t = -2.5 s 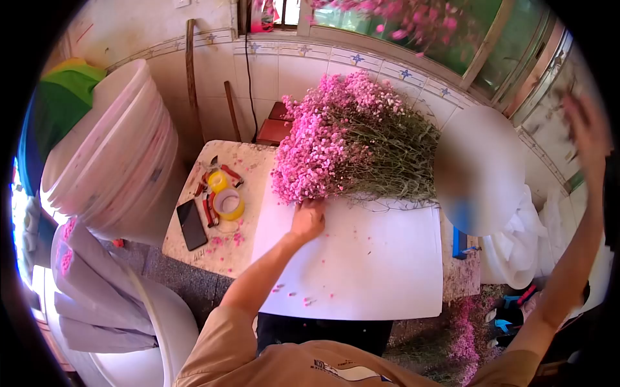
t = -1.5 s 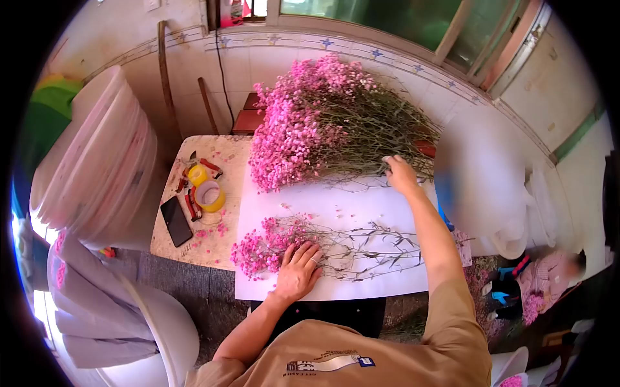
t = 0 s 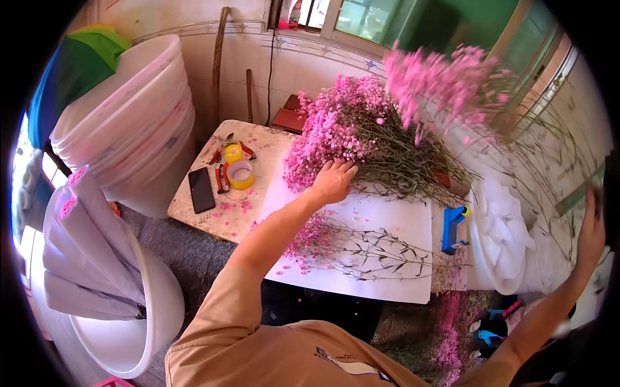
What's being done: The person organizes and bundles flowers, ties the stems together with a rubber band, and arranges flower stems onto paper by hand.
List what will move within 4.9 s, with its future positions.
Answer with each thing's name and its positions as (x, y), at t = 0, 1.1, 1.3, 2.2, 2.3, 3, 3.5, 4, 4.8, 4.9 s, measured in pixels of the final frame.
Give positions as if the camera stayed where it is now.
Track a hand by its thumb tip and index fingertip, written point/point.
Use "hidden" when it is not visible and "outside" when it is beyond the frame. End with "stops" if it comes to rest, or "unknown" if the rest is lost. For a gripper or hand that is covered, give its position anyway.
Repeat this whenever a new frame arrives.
bunch of pink baby's breath: (470, 102) (386, 287) (392, 289) (394, 279) (393, 279) (373, 295) (380, 298) (379, 294) (373, 293) (371, 295)
left hand: (352, 187)/(358, 166) (382, 308)/(399, 281) (380, 280)/(387, 267) (381, 285)/(382, 282) (382, 291)/(379, 288) (360, 296)/(358, 292) (308, 261)/(317, 262) (382, 272)/(398, 271) (355, 281)/(356, 280) (356, 280)/(356, 280)
right hand: (590, 197)/(592, 185) (386, 307)/(402, 287) (398, 310)/(402, 293) (401, 306)/(395, 292) (392, 306)/(388, 293) (383, 311)/(374, 305) (398, 308)/(392, 299) (386, 310)/(382, 299) (391, 309)/(385, 299) (392, 309)/(386, 300)

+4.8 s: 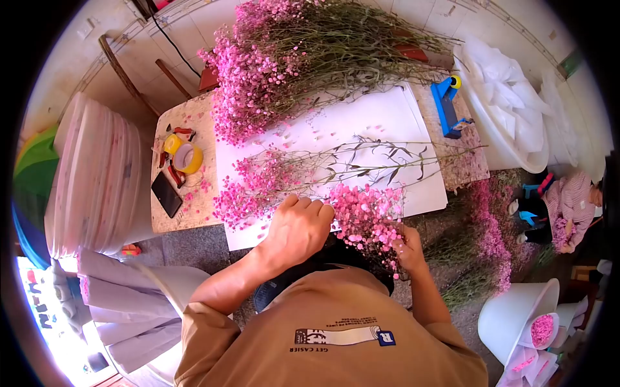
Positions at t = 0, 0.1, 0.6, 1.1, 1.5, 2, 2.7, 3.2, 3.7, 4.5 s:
bunch of pink baby's breath: (368, 221) (367, 224) (382, 231) (358, 218) (314, 210) (266, 196) (292, 184) stops
bunch of pink baby's breath: hidden hidden hidden hidden hidden hidden hidden hidden (298, 80) (136, 29)
left hand: (324, 224)/(322, 225) (326, 223)/(322, 225) (340, 266)/(336, 218) (321, 241)/(319, 210) (268, 239)/(265, 223) (260, 265)/(260, 243) (269, 218)/(259, 191) (298, 217)/(277, 179) (298, 199)/(279, 167) (290, 202)/(269, 158)
right hand: (392, 239)/(384, 225) (392, 239)/(385, 226) (389, 253)/(393, 224) (379, 236)/(376, 218) (312, 224)/(282, 204) (265, 215)/(250, 200) (300, 222)/(286, 184) (343, 130)/(342, 111) (381, 56)/(379, 54) unknown

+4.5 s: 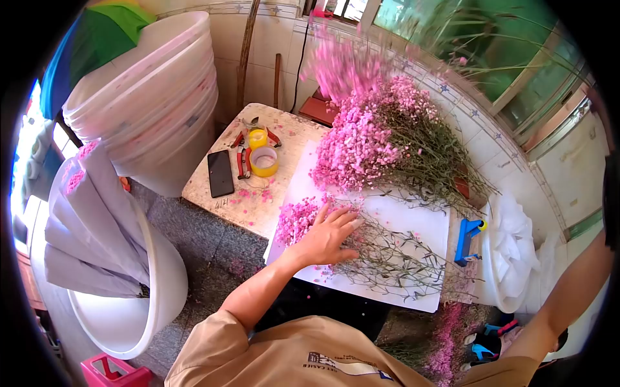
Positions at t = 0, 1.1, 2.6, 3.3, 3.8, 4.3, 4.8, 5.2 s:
bunch of pink baby's breath: (392, 63) (363, 216) (316, 228) (319, 228) (323, 230) (309, 227) (353, 239) (353, 239)
left hand: (357, 258)/(360, 217) (366, 240)/(366, 215) (281, 221)/(278, 213) (285, 221)/(287, 216) (260, 211)/(261, 210) (327, 257)/(333, 234) (332, 242)/(336, 218) (335, 242)/(341, 219)

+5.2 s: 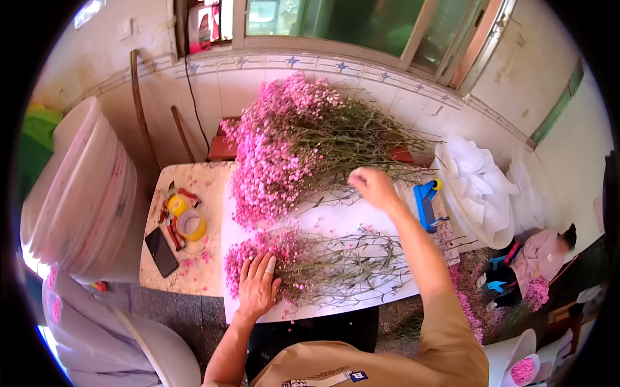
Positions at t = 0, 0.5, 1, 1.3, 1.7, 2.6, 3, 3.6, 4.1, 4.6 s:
bunch of pink baby's breath: hidden (308, 156) (282, 160) (266, 136) (340, 11) (370, 282) (358, 283) (283, 274) (261, 274) (268, 270)
left hand: (279, 280)/(274, 257) (280, 279)/(275, 257) (278, 272)/(272, 246) (288, 199)/(295, 172) (288, 210)/(290, 187) (371, 314)/(361, 285) (348, 312)/(338, 283) (320, 343)/(328, 324) (283, 333)/(285, 321) (279, 299)/(271, 271)
right hand: (352, 182)/(354, 180) (375, 137)/(378, 137) (351, 102)/(362, 91) (334, 55)/(345, 36) (542, 24)/(545, 36) (384, 311)/(402, 271) (357, 314)/(355, 299) (295, 294)/(285, 287) (287, 289)/(279, 282) (307, 300)/(295, 255)

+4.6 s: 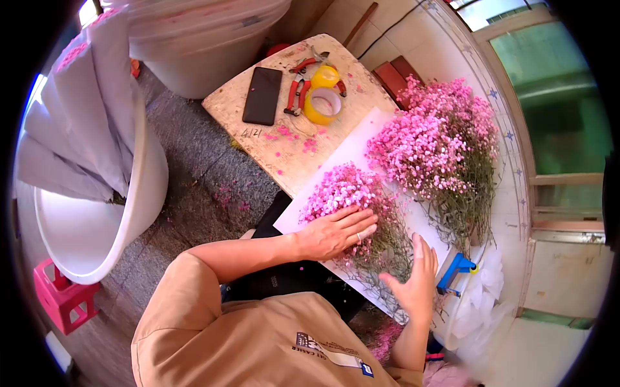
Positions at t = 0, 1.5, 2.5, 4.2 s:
bunch of pink baby's breath: (358, 215) (380, 232) stops
bunch of pink baby's breath: hidden (425, 171) (437, 170) (490, 135)
left hand: (351, 249)/(377, 225) (392, 227)/(401, 207) (393, 229)/(401, 211) (453, 190)/(468, 184)
right hand: (383, 275)/(415, 237) (461, 231)/(466, 231) (486, 220)/(489, 217) (590, 191)/(590, 179)

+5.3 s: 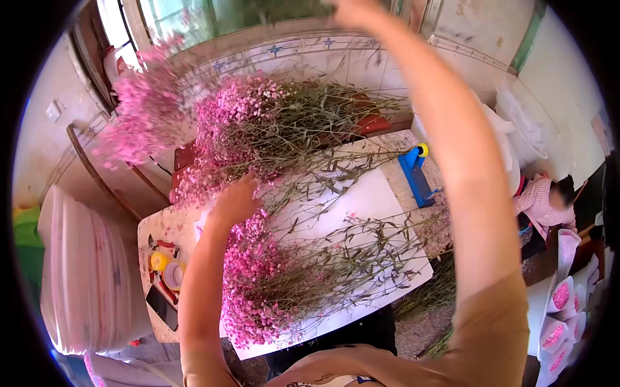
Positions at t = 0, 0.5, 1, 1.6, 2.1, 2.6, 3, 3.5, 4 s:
bunch of pink baby's breath: hidden (263, 212) (248, 227) (205, 273) (93, 154) (232, 271) (236, 333) (199, 334) (224, 336)

